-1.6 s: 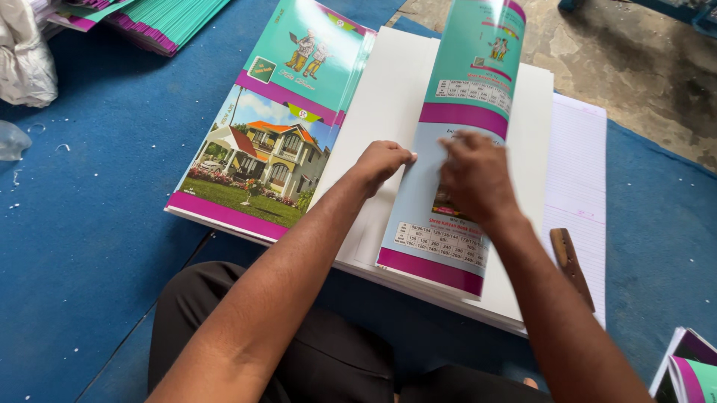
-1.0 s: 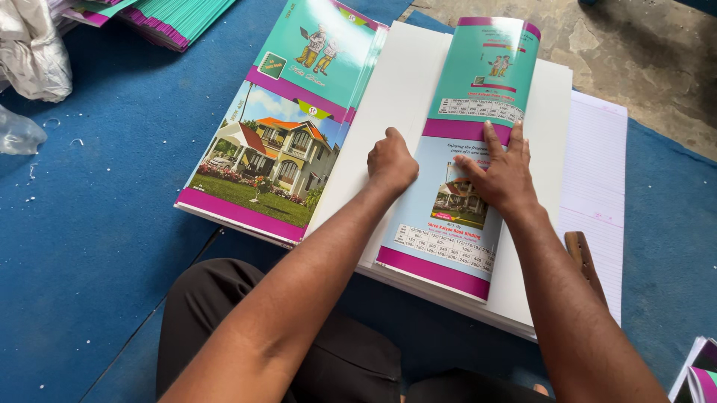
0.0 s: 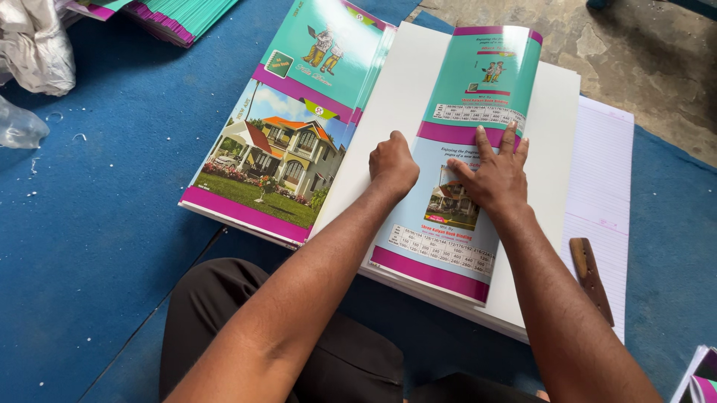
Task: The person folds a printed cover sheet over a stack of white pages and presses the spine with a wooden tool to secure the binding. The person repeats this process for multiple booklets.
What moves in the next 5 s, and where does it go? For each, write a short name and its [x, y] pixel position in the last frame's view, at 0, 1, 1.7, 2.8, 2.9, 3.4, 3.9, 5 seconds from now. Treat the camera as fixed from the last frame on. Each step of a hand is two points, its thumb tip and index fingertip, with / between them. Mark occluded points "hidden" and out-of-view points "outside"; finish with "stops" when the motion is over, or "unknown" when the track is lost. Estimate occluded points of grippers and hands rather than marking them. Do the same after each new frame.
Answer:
flat brown wooden tool: [590, 281] [590, 281] hidden [574, 219] [539, 213] [513, 184] [524, 123] [540, 67]
left hand: [403, 162]/[398, 149] [438, 203]/[436, 174] [431, 219]/[434, 162] [432, 219]/[457, 165] [432, 218]/[456, 164] [433, 216]/[459, 162] [436, 204]/[458, 158] [442, 197]/[452, 158]
right hand: [447, 164]/[480, 130] [452, 172]/[472, 141] [474, 182]/[487, 157] [575, 230]/[575, 215] [549, 227]/[542, 200] [522, 203]/[515, 175] [532, 142]/[527, 114] [539, 85]/[543, 68]

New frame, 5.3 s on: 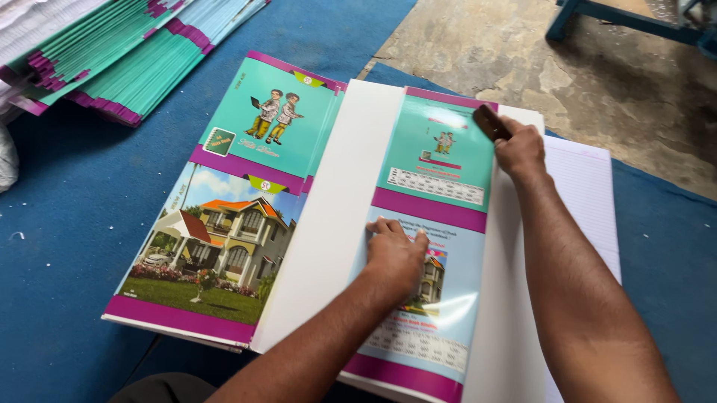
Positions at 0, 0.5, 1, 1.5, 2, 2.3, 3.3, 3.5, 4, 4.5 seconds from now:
teal and magenta printed cover sheet: [427, 218] [428, 222] [428, 230] [426, 227] [424, 233] [424, 236] [345, 191] [309, 200] [240, 187] [238, 194]
flat brown wooden tool: [494, 127] [485, 196] [472, 316] [470, 388] [514, 371] [583, 344] [592, 360] [592, 360] [592, 360] hidden
white-backed cover sheet: [414, 229] [414, 229] [414, 229] [414, 229] [414, 229] [414, 229] [414, 229] [414, 229] [417, 239] [429, 244]
left hand: [409, 276]/[417, 228] [400, 289]/[420, 226] [398, 294]/[421, 226] [400, 276]/[415, 227] [459, 301]/[440, 251] [471, 324]/[445, 254] [337, 204]/[331, 192] [285, 184]/[279, 173] [164, 187]/[178, 173] [143, 214]/[138, 183]
right hand: [498, 141]/[500, 115] [494, 207]/[485, 180] [484, 321]/[465, 293] [490, 390]/[457, 363] [520, 375]/[499, 338] [574, 335]/[578, 319] [516, 318]/[541, 307] [508, 317]/[545, 304] [500, 324]/[550, 300] [535, 319]/[540, 308]

